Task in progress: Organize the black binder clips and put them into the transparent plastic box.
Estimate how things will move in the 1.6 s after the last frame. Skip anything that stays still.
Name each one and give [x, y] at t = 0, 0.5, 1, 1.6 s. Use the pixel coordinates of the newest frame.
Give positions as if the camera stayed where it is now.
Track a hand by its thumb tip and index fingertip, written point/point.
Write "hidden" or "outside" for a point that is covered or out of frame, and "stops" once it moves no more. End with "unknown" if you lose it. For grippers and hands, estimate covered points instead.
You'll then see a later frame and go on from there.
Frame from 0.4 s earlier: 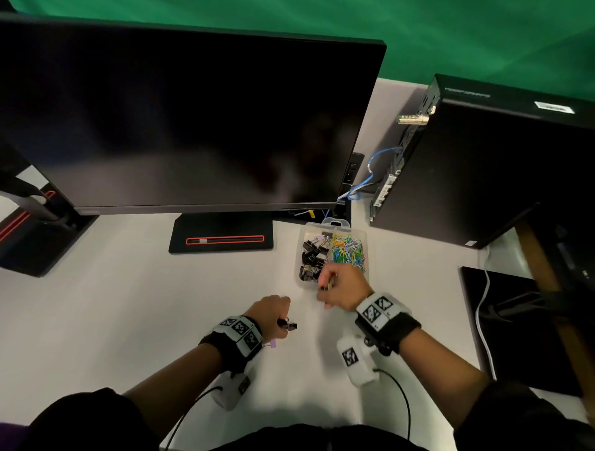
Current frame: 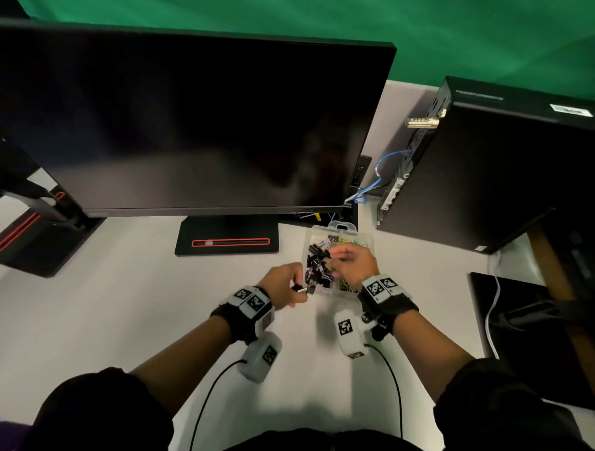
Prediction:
left hand: [304, 295]/[298, 286] [322, 264]/[321, 249] [294, 277]/[294, 274] [305, 284]/[302, 276]
right hand: [331, 261]/[329, 253] [334, 313]/[328, 309] [270, 358]/[276, 342] [328, 340]/[322, 341]

